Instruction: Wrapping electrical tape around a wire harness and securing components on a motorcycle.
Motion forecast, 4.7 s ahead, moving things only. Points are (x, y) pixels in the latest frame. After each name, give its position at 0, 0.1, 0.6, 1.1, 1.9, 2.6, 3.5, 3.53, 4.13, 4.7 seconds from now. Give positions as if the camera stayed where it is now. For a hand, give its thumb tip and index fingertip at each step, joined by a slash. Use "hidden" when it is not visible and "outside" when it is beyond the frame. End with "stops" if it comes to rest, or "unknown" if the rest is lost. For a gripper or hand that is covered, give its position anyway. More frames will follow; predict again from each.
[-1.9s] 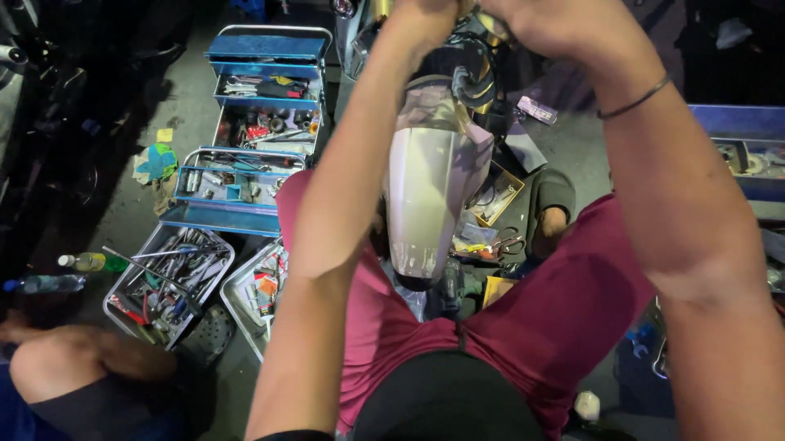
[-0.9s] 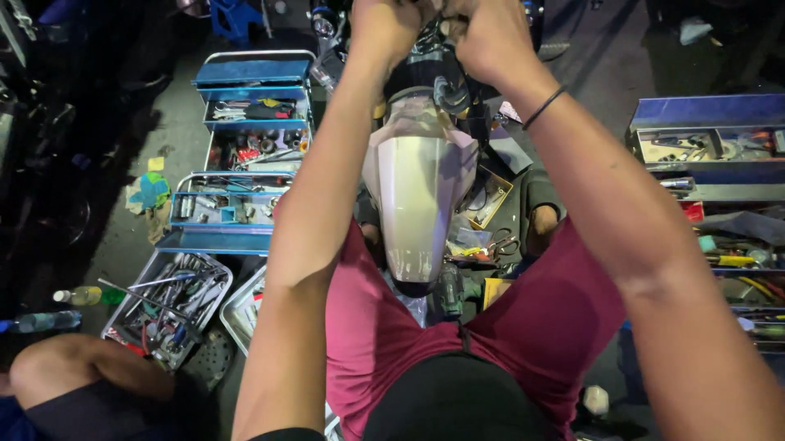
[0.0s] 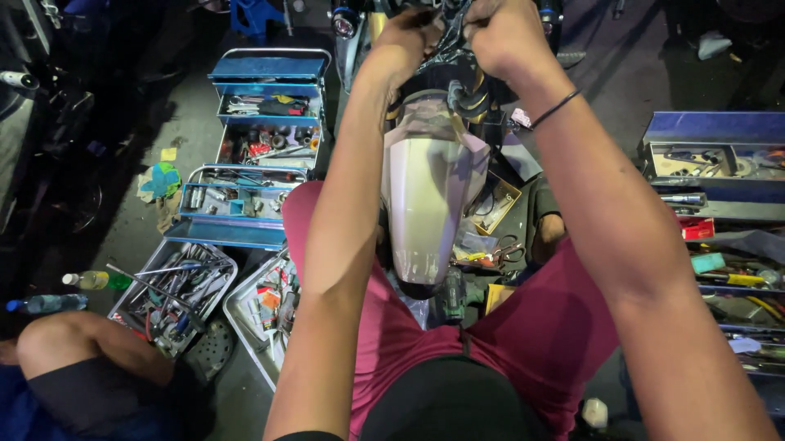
roll of black electrical tape: hidden hidden hidden hidden (438, 20) (449, 39) (435, 43) (433, 41) (426, 45) (420, 37)
black wire harness: (451, 34) (451, 33) (452, 31) (456, 28) (463, 38) (471, 38) (460, 24) (460, 22) (450, 27) (453, 29)
left hand: (438, 26)/(439, 16) (439, 28)/(442, 15) (428, 34)/(435, 4) (428, 40)/(438, 20) (439, 31)/(435, 6) (466, 54)/(453, 21) (457, 36)/(455, 19) (457, 34)/(455, 15) (449, 37)/(452, 7) (445, 37)/(440, 10)
right hand: (468, 31)/(461, 28) (473, 36)/(474, 31) (461, 14)/(462, 16) (462, 11)/(480, 29) (470, 17)/(491, 15) (460, 16)/(493, 25) (476, 29)/(492, 39) (471, 27)/(486, 38) (462, 26)/(474, 34) (463, 29)/(468, 18)

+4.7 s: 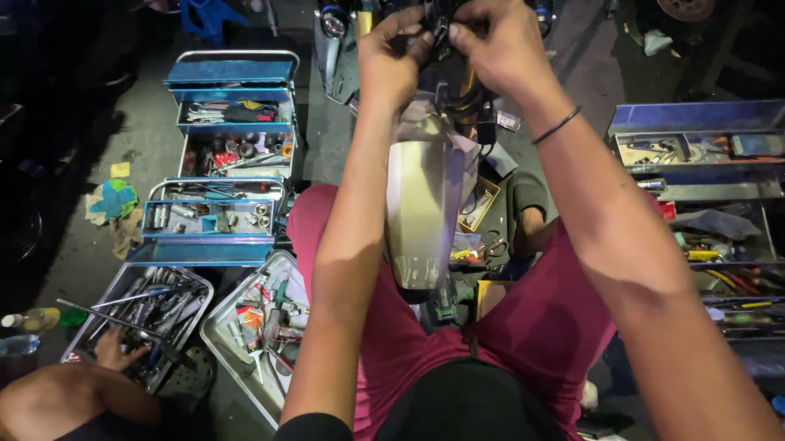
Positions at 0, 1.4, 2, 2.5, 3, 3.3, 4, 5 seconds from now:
roll of black electrical tape: (406, 39) (437, 74) (424, 56) (418, 58) (414, 52) (413, 49) (408, 41) (429, 14)
black wire harness: (440, 31) (434, 42) (447, 46) (440, 44) (445, 45) (443, 46) (448, 49) (467, 48)
left hand: (432, 39)/(426, 11) (443, 79)/(440, 27) (445, 52)/(442, 39) (448, 50)/(447, 36) (427, 41)/(437, 26) (431, 42)/(425, 26) (438, 35)/(416, 19) (438, 37)/(415, 7)
right hand: (452, 31)/(456, 20) (449, 35)/(454, 17) (478, 59)/(478, 63) (473, 40)/(485, 52) (462, 35)/(467, 36) (459, 37)/(464, 42) (458, 41)/(470, 55) (480, 55)/(479, 33)

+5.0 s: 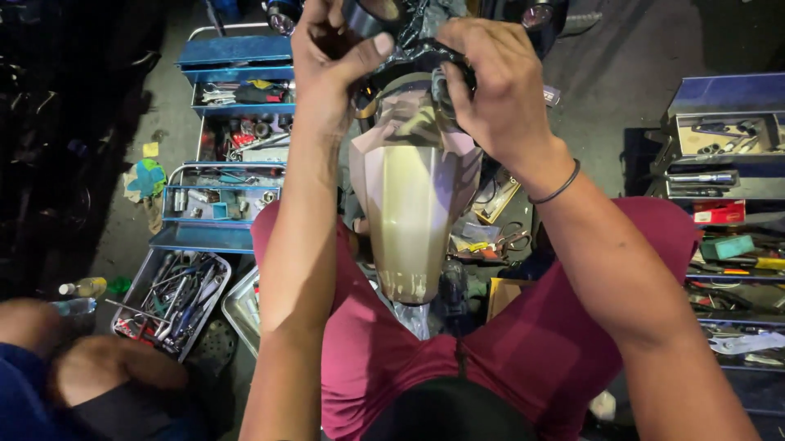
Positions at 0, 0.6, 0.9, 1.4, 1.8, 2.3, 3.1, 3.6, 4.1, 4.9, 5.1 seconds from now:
roll of black electrical tape: (374, 15) (404, 62) (411, 80) (413, 82) (414, 83) (416, 85) (421, 90) (424, 93) (418, 88) (333, 32) (371, 7)
black wire harness: (432, 51) (378, 68) (392, 57) (409, 44) (411, 45) (432, 38) (441, 32) (431, 43) (427, 46) (457, 35) (464, 48)
left hand: (389, 43)/(356, 6) (396, 82)/(398, 25) (396, 62)/(402, 28) (400, 64)/(408, 17) (396, 70)/(403, 32) (408, 76)/outside (401, 59)/(410, 35) (409, 67)/(412, 26) (413, 71)/(415, 20) (361, 21)/(343, 41) (389, 15)/outside
right hand: (450, 59)/(444, 33) (376, 84)/(407, 69) (388, 107)/(414, 109) (414, 79)/(405, 92) (421, 75)/(414, 75) (440, 70)/(438, 89) (460, 78)/(463, 69) (445, 74)/(430, 97) (433, 81)/(423, 110) (451, 61)/(468, 26) (455, 71)/(454, 73)

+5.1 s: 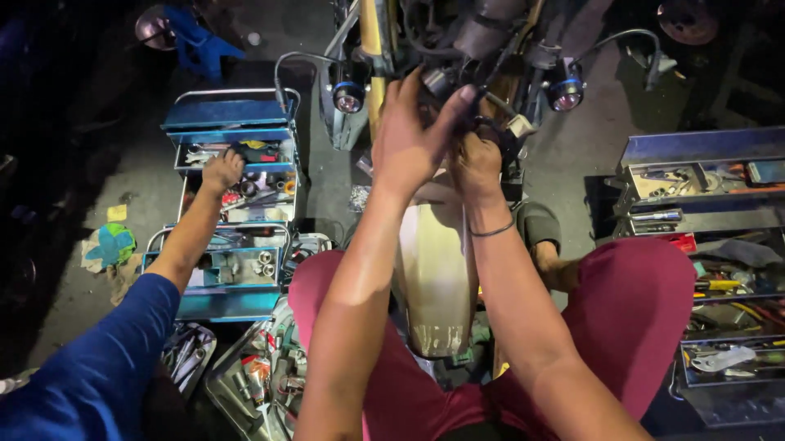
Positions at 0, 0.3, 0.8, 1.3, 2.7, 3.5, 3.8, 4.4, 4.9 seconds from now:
roll of black electrical tape: (438, 83) (453, 80) (477, 129) (448, 142) (427, 101) (473, 156) (455, 166) (431, 219) (500, 229)
black wire harness: (473, 113) (477, 108) (488, 103) (466, 115) (467, 122) (462, 122) (465, 113) (462, 122) (472, 131)
left hand: (467, 92)/(427, 66) (494, 108)/(451, 62) (466, 144)/(481, 88) (441, 146)/(458, 100) (457, 110)/(422, 72) (458, 114)/(452, 141) (472, 124)/(451, 131) (466, 113)/(439, 122) (448, 119)/(455, 112)
right hand: (466, 131)/(464, 133) (471, 134)/(463, 143) (493, 147)/(482, 147) (480, 149)/(475, 187) (469, 143)/(474, 127) (481, 160)/(474, 162) (468, 143)/(461, 160) (454, 260)/(446, 229) (516, 245)/(491, 245)

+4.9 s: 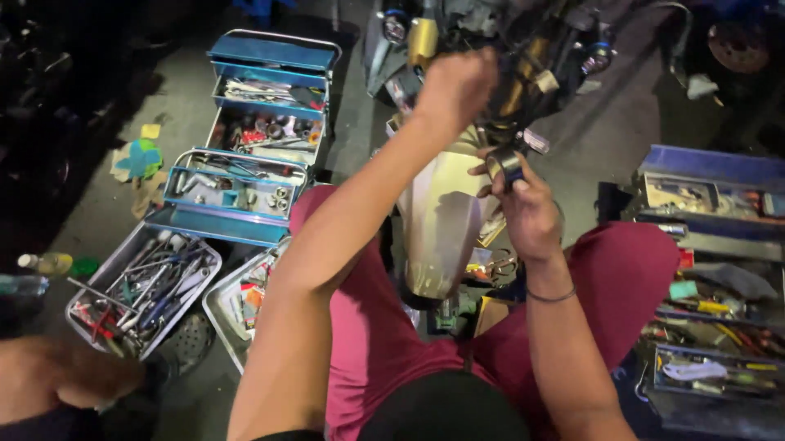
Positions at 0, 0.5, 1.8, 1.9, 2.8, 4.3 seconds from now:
roll of black electrical tape: (504, 169) (475, 189) (495, 200) (497, 200) (496, 203) (485, 221)
black wire harness: (497, 88) (471, 78) stops
left hand: (476, 74)/(484, 69) (467, 200)/(469, 187) (485, 211)/(484, 207) (485, 211)/(485, 210) (482, 212)/(488, 209) (465, 230)/(465, 227)
right hand: (516, 184)/(494, 185) (469, 211)/(462, 204) (483, 221)/(475, 206) (484, 222)/(476, 206) (480, 226)/(474, 208) (469, 250)/(469, 233)

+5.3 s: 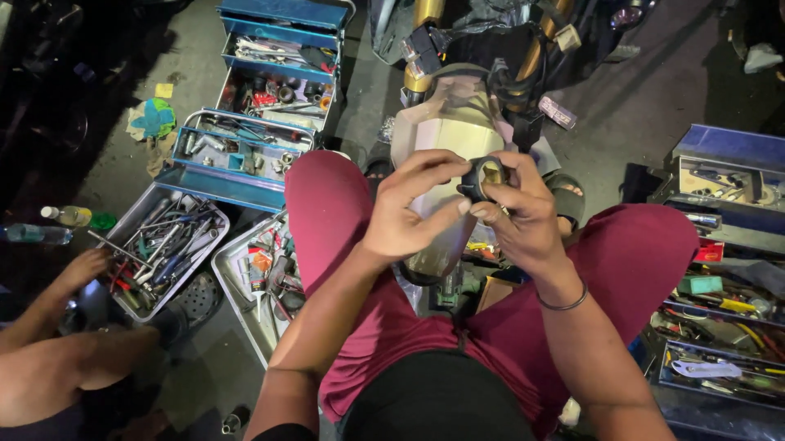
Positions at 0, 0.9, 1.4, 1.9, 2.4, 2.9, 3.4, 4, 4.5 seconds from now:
roll of black electrical tape: (483, 179) (361, 178) (350, 180) (427, 176) (426, 189) (439, 184) (452, 123) (440, 114) (450, 119)
black wire harness: (485, 27) (485, 27) (460, 47) (508, 44) (519, 35) (517, 34) (511, 35) (503, 38) (502, 39)
pair of clear relays with black sockets: (423, 50) (423, 50) (424, 92) (473, 106) (475, 115) (461, 118) (458, 99) (433, 119) (432, 104)
left hand: (467, 202)/(465, 166) (368, 161)/(366, 162) (350, 169)/(344, 168) (421, 142)/(419, 142) (423, 152)/(420, 152) (436, 153)/(431, 149) (437, 94)/(427, 93) (427, 84)/(408, 74) (423, 78)/(424, 72)
right hand: (470, 208)/(470, 191) (452, 98)/(472, 79) (441, 59)/(440, 89) (496, 98)/(483, 113) (492, 107)/(491, 127) (479, 129)/(466, 113) (447, 154)/(454, 91) (439, 138)/(451, 87) (442, 133)/(486, 75)

